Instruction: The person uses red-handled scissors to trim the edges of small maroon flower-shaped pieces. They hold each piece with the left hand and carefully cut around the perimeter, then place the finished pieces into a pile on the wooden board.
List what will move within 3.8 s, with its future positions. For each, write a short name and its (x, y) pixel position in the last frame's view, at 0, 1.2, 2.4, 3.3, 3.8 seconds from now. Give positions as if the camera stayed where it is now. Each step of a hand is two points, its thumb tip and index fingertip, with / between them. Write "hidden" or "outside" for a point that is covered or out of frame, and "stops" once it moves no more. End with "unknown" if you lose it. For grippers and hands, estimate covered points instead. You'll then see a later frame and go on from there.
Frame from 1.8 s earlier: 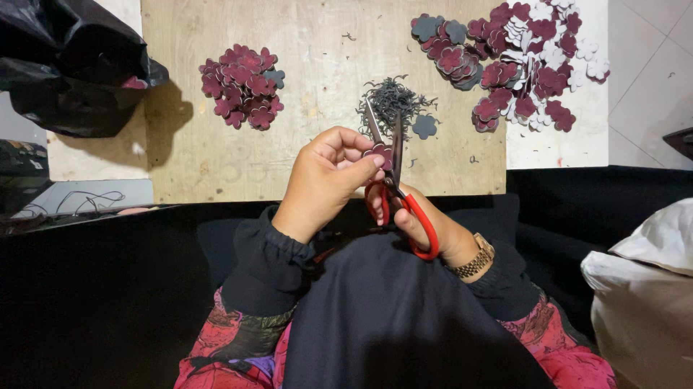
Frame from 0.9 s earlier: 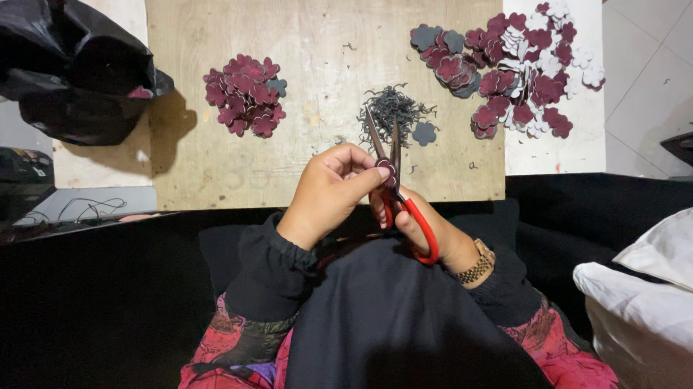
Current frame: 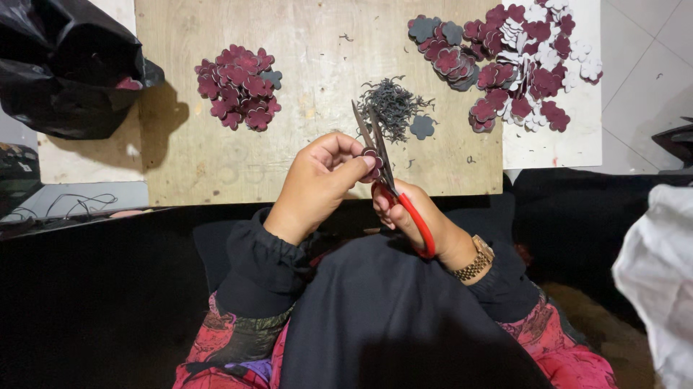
red-handled scissors: (390, 186) (389, 186) (388, 181) (359, 163) (367, 218)
maroon flower-shaped piece: (370, 163) (353, 153) (360, 144) (326, 143) (329, 178)
left hand: (368, 161)/(366, 157) (356, 152)/(360, 143) (361, 145)/(357, 135) (318, 150)/(314, 142) (323, 179)/(319, 170)
right hand: (396, 211)/(383, 209) (383, 214)/(373, 202) (373, 206)/(375, 188) (347, 208)/(382, 158) (369, 270)/(345, 231)

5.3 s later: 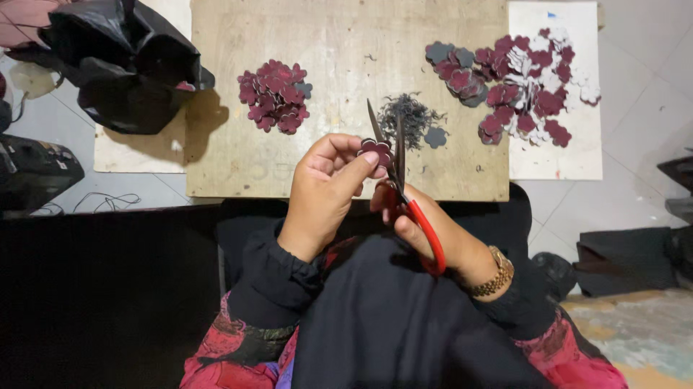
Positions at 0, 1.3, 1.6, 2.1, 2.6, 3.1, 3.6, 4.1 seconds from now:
maroon flower-shaped piece: (375, 155) (385, 148) (384, 147) (366, 145) (356, 151) (363, 158) (369, 161) (376, 168)
left hand: (369, 159)/(367, 148) (382, 154)/(375, 150) (382, 152)/(373, 147) (366, 151)/(352, 133) (353, 156)/(337, 130) (360, 163)/(348, 145) (364, 162)/(359, 158) (370, 167)/(368, 164)
right hand: (401, 228)/(372, 200) (398, 218)/(384, 201) (406, 214)/(388, 204) (400, 217)/(388, 210) (397, 220)/(390, 221) (400, 221)/(382, 220) (404, 223)/(378, 214) (405, 220)/(372, 206)

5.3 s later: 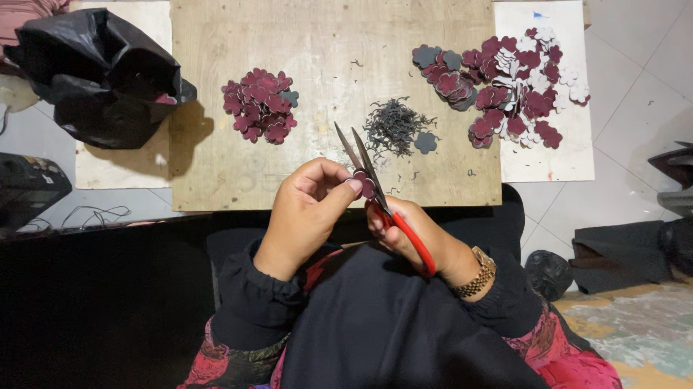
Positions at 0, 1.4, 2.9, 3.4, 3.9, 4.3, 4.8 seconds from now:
red-handled scissors: (383, 205) (391, 192) (421, 165) (385, 199) stops
maroon flower-shaped piece: (363, 185) (344, 175) (354, 168) (351, 168) (353, 169) (350, 172) (342, 173)
left hand: (355, 184)/(353, 183) (340, 181)/(343, 161) (353, 169)/(346, 157) (349, 169)/(338, 165) (353, 170)/(341, 167) (350, 172)/(338, 169) (342, 176)/(334, 162)
right hand: (391, 235)/(378, 229) (377, 214)/(380, 220) (401, 183)/(397, 190) (384, 229)/(371, 217) (385, 225)/(378, 219) (389, 226)/(383, 227) (382, 228)/(384, 228)

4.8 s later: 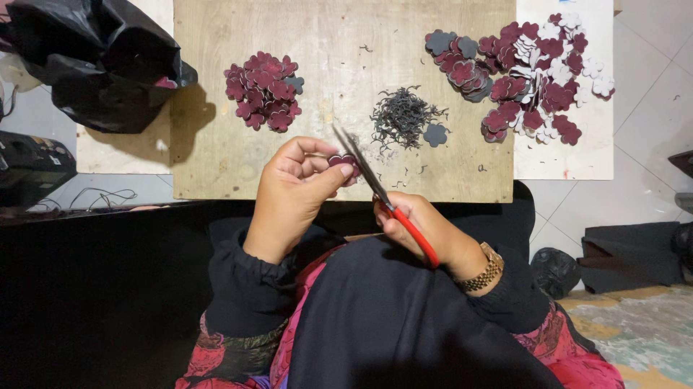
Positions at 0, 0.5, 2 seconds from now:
red-handled scissors: (384, 200) (388, 196) (471, 155)
maroon flower-shaped piece: (343, 166) (355, 167) (308, 111)
left hand: (342, 170)/(334, 155) (354, 166)/(342, 162) (320, 112)/(305, 97)
right hand: (384, 228)/(386, 226) (395, 226)/(375, 219) (458, 149)/(445, 163)

